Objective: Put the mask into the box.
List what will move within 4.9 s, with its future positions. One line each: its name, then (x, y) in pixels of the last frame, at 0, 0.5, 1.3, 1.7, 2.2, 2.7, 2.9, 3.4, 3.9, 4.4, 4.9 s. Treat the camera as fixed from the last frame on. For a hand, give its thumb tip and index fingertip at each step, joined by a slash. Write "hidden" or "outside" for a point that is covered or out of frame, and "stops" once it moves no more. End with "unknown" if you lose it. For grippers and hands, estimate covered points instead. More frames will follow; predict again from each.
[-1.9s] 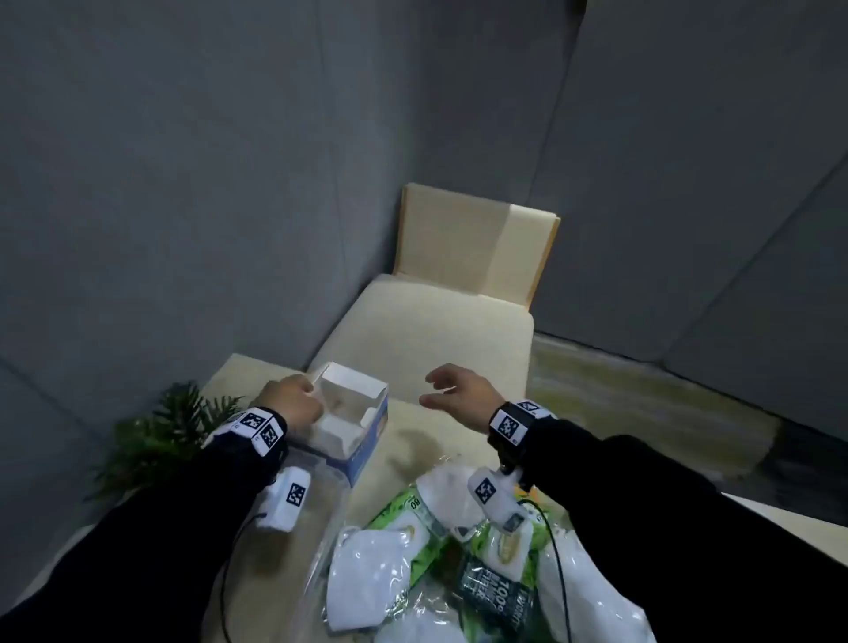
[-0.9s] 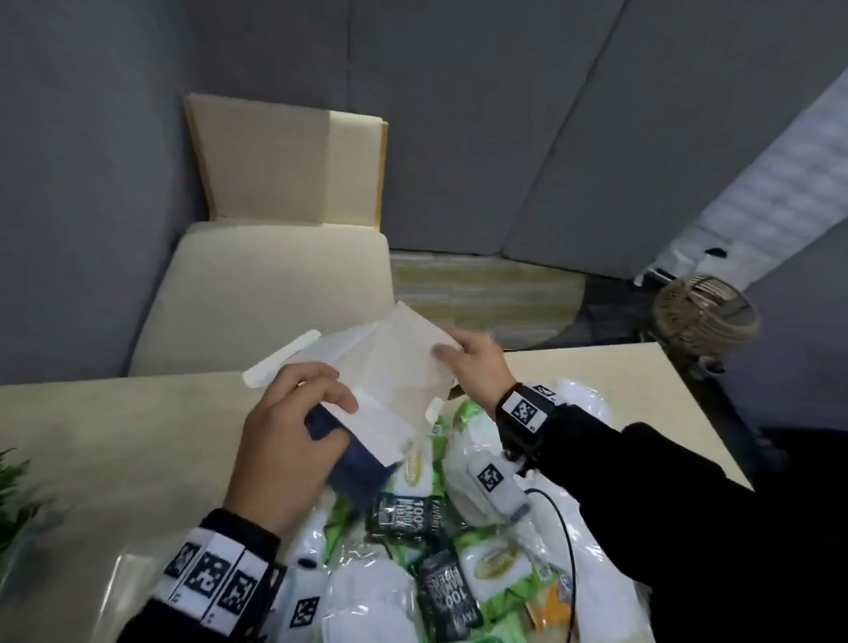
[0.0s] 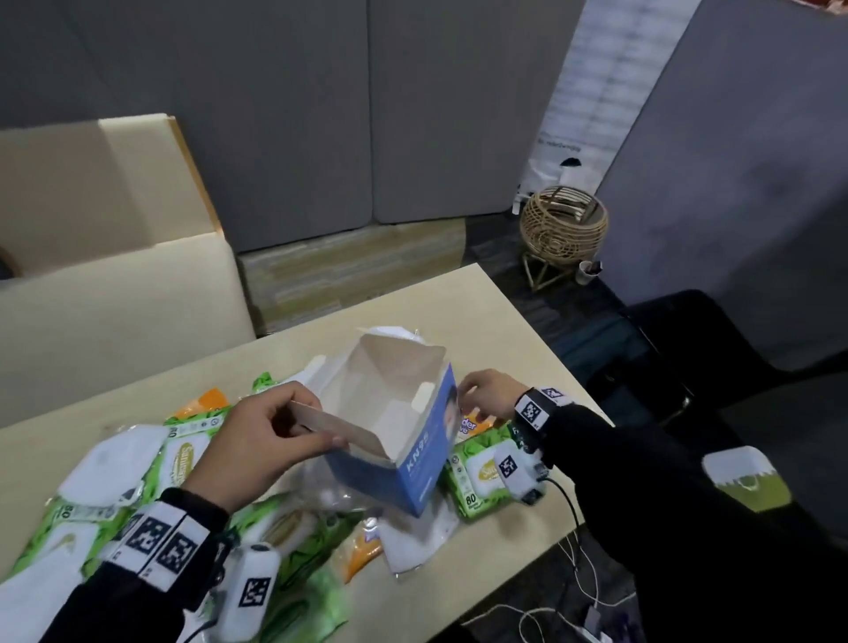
blue and white cardboard mask box: (391, 422) (434, 455) (491, 447) (499, 441) (482, 462) stops
green wet wipes pack: (484, 471) (511, 454) (540, 404) (539, 384) stops
small orange wipes pack: (474, 424) (491, 408) (483, 359) (489, 354) stops
white mask in clear wrapper: hidden hidden hidden hidden (367, 467) (346, 464) (332, 441) (431, 375) (469, 379) (454, 395) (465, 392)
white mask in clear wrapper: hidden hidden hidden hidden (399, 433) (399, 433) (399, 433) (399, 433) (399, 402) (403, 349) (449, 379)
left hand: (342, 444)/(322, 426) (395, 480)/(368, 456) (460, 470)/(444, 447) (449, 457)/(452, 446) (359, 437)/(354, 419) (339, 487)/(311, 462) (317, 448)/(301, 437) (373, 423)/(361, 406) (381, 395)/(382, 402) (376, 333)/(384, 337) (429, 364)/(427, 347)
right hand: (460, 405)/(457, 403) (504, 455)/(502, 417) (507, 360)/(511, 368) (524, 406)/(506, 380) (458, 372)/(453, 363) (378, 399)/(376, 378) (376, 381)/(383, 377) (440, 359)/(436, 359) (488, 366)/(475, 370) (460, 348)/(444, 360) (467, 360)/(461, 365)

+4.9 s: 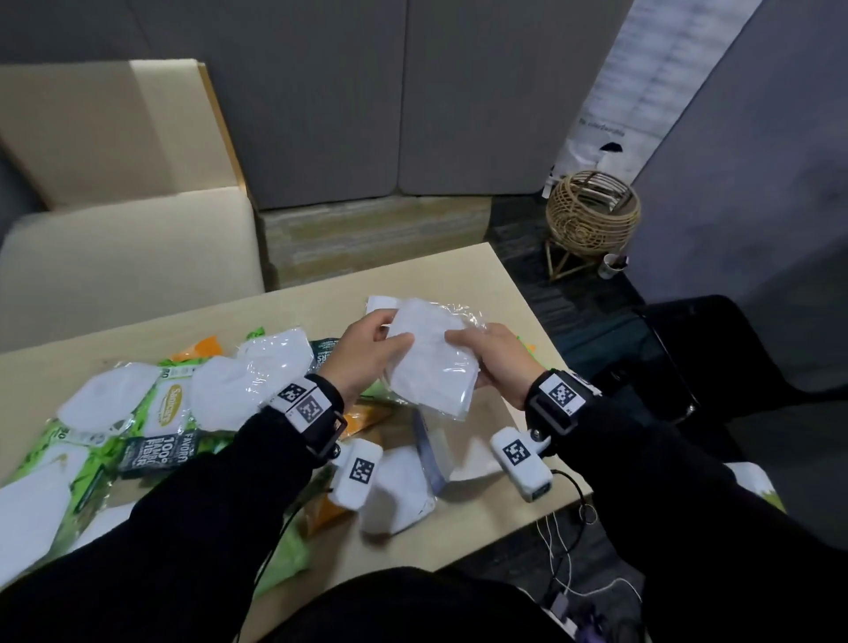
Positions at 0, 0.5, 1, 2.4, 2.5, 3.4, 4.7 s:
blue and white cardboard mask box: (461, 444) (461, 444) (465, 427) (456, 423) (456, 417) (410, 450) (410, 450)
white mask in clear wrapper: (440, 367) (500, 381) (488, 421) (488, 424) (488, 423) (475, 431) (475, 431)
white mask in clear wrapper: (429, 353) (495, 376) (485, 417) (486, 424) (486, 423) (473, 432) (473, 432)
white mask in clear wrapper: (396, 493) (396, 493) (396, 493) (396, 493) (396, 493) (396, 493) (343, 340)
left hand: (409, 335)/(410, 318) (483, 359)/(487, 341) (423, 423)/(426, 403) (419, 419)/(419, 385) (418, 416)/(418, 385) (365, 415)/(368, 415) (323, 398)/(313, 391)
right hand: (448, 335)/(442, 341) (500, 361)/(497, 353) (489, 395)/(497, 386) (491, 384)/(496, 377) (502, 380)/(504, 370) (431, 372)/(448, 377) (377, 360)/(383, 362)

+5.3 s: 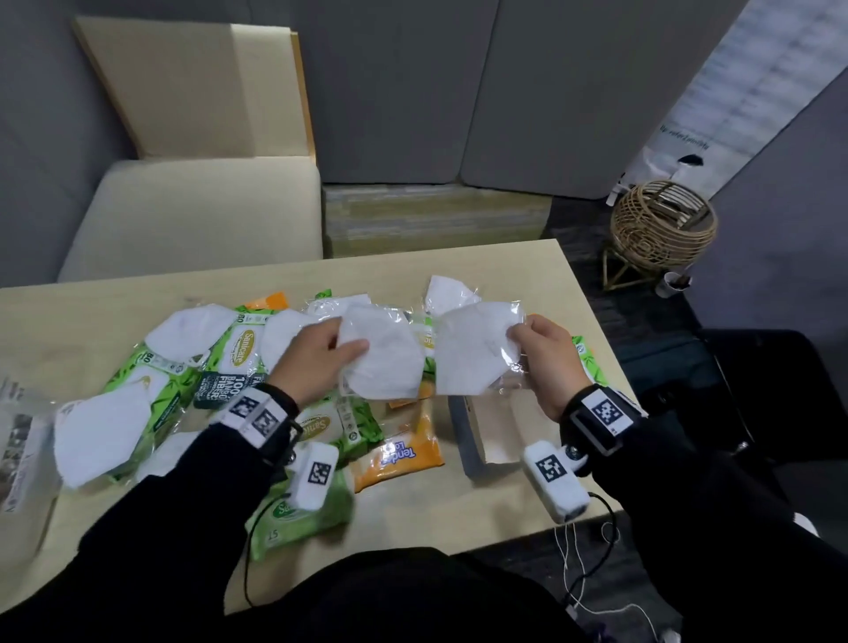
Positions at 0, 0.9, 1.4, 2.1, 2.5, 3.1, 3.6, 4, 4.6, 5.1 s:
blue and white cardboard mask box: (488, 427) (488, 427) (488, 427) (488, 427) (514, 416) (507, 406) (503, 405) stops
white mask in clear wrapper: (477, 347) (477, 369) (503, 349) (543, 345) (530, 387) (548, 379) (534, 398) (524, 412) stops
white mask in clear wrapper: (382, 351) (403, 345) (496, 347) (540, 346) (529, 387) (545, 380) (531, 399) (521, 412) stops
left hand: (365, 338)/(371, 330) (395, 307)/(410, 296) (479, 310)/(476, 290) (511, 332)/(512, 320) (486, 364)/(484, 334) (467, 396)/(466, 375) (464, 396)/(465, 371) stops
right hand: (510, 336)/(519, 340) (496, 335)/(480, 338) (515, 303)/(510, 304) (555, 312)/(559, 306) (541, 360)/(549, 355) (562, 340)/(565, 334) (546, 360)/(543, 355) (537, 381)/(541, 364) (532, 395)/(546, 386) (533, 382)/(554, 377)

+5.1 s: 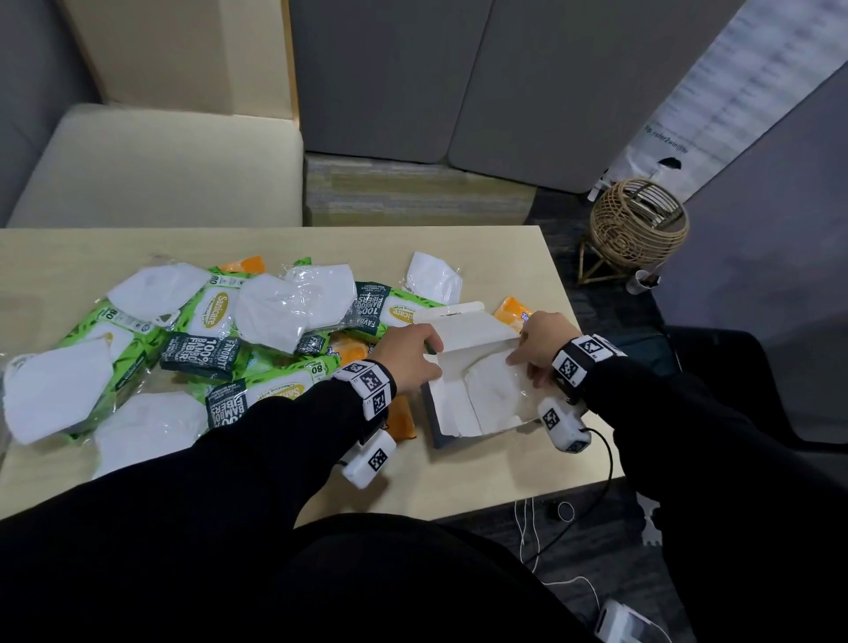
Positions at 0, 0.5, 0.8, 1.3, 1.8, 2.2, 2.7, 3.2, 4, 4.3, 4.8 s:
blue and white cardboard mask box: (474, 379) (468, 408) stops
white mask in clear wrapper: (498, 388) (479, 389) hidden hidden hidden hidden hidden hidden hidden hidden hidden
white mask in clear wrapper: (496, 388) (477, 389) hidden hidden hidden hidden hidden hidden hidden hidden hidden
white mask in clear wrapper: (270, 312) (270, 312) (270, 312) (276, 321) (241, 316) (266, 267) (365, 287) (431, 322) (412, 331) (405, 327) (427, 316)
white mask in clear wrapper: (322, 294) (322, 294) (322, 294) (313, 291) (329, 297) (370, 269) (441, 284) (454, 319) (429, 326) (423, 321) (435, 315)
white mask in clear wrapper: hidden hidden hidden hidden (283, 290) (283, 290) (283, 290) (283, 290) (283, 290) (283, 290) (300, 294)
left hand: (435, 367)/(437, 348) (358, 326)/(355, 320) (263, 329)/(248, 301) (263, 329)/(245, 318) (232, 325)/(231, 320) (251, 267)/(256, 251) (351, 287)/(351, 263) (418, 293)/(430, 268) (406, 305)/(394, 287) (393, 305)/(385, 280) (285, 274)/(262, 264)
right hand: (508, 361)/(529, 357) (436, 277)/(439, 282) (342, 276)/(344, 263) (315, 346)/(322, 288) (345, 274)/(353, 300) (387, 275)/(387, 268) (465, 275)/(455, 280) (477, 286)/(469, 301) (435, 293)/(427, 304) (434, 289)/(425, 301) (450, 303)/(451, 302)

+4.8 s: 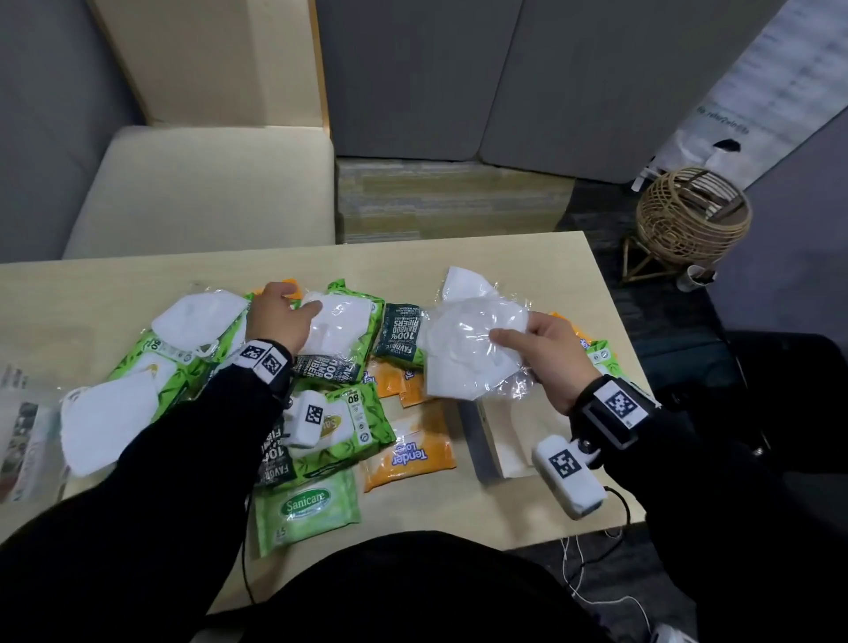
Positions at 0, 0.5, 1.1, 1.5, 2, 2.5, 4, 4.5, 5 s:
blue and white cardboard mask box: (506, 431) (506, 431) (506, 431) (506, 431) (506, 431) (506, 431) (506, 431) (524, 411) (513, 409)
white mask in clear wrapper: (468, 347) (478, 340) (477, 388) (498, 380) (505, 360) (555, 363) (592, 378) (612, 372) (552, 397)
white mask in clear wrapper: (477, 347) (488, 342) (484, 388) (508, 382) (512, 363) (562, 365) (596, 379) (615, 372) (556, 398)
white mask in clear wrapper: (335, 322) (357, 290) (472, 372) (460, 340) (498, 353) (552, 362) (588, 377) (608, 371) (549, 396)
left hand: (320, 301)/(297, 291) (347, 307)/(344, 285) (481, 381)/(490, 293) (437, 308)/(397, 308) (471, 351)/(431, 377) (521, 364)/(499, 304) (581, 448)/(599, 305) (509, 378)/(476, 331) (483, 412)/(486, 353)
right hand: (493, 336)/(494, 332) (504, 329)/(507, 325) (497, 361)/(483, 340) (523, 361)/(515, 343) (552, 330)/(515, 330) (592, 336)/(566, 328) (573, 362)/(572, 366) (618, 360)/(623, 355) (554, 376)/(559, 365)

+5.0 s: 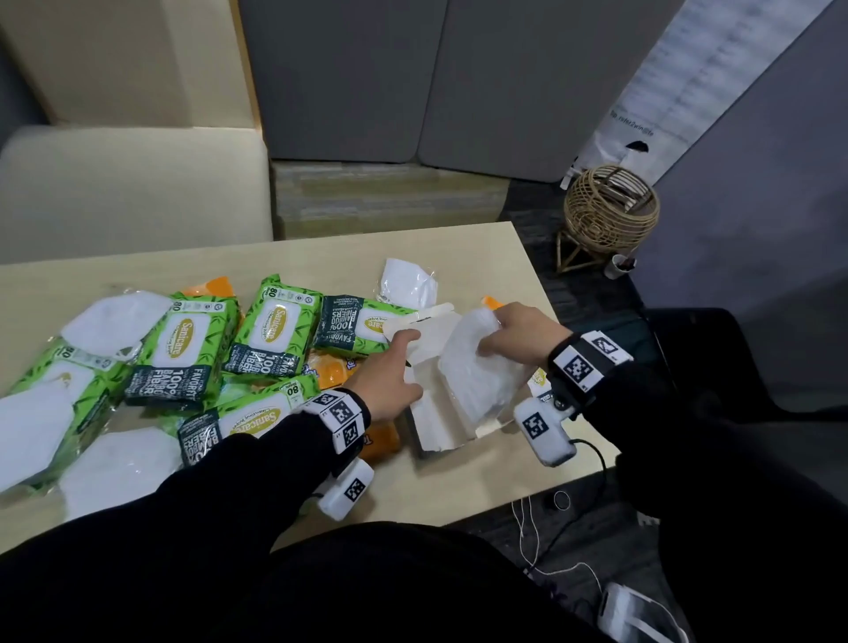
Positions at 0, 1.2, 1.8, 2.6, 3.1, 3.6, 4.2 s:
blue and white cardboard mask box: (450, 387) (440, 381) (431, 389) stops
white mask in clear wrapper: (480, 367) (451, 391) (461, 386) stops
white mask in clear wrapper: (482, 367) (452, 391) (462, 385) stops
white mask in clear wrapper: (477, 367) (448, 391) (458, 386) stops
white mask in clear wrapper: (33, 434) (33, 434) (33, 434) (32, 433) outside (148, 375) (231, 353)
white mask in clear wrapper: (119, 468) (119, 468) (119, 468) (102, 503) (94, 456) (281, 363) (345, 323)
left hand: (418, 388)/(418, 334) (409, 379)/(411, 332) (345, 345)/(339, 322) (48, 481)/(36, 411) outside/(21, 403) (97, 351)/(122, 343) (169, 311)/(180, 301)
right hand: (480, 347)/(486, 338) (459, 373)/(477, 340) (382, 324)/(379, 332) (115, 513)/(120, 418) (97, 456)/(124, 439) (295, 345)/(300, 331) (366, 316)/(358, 300)

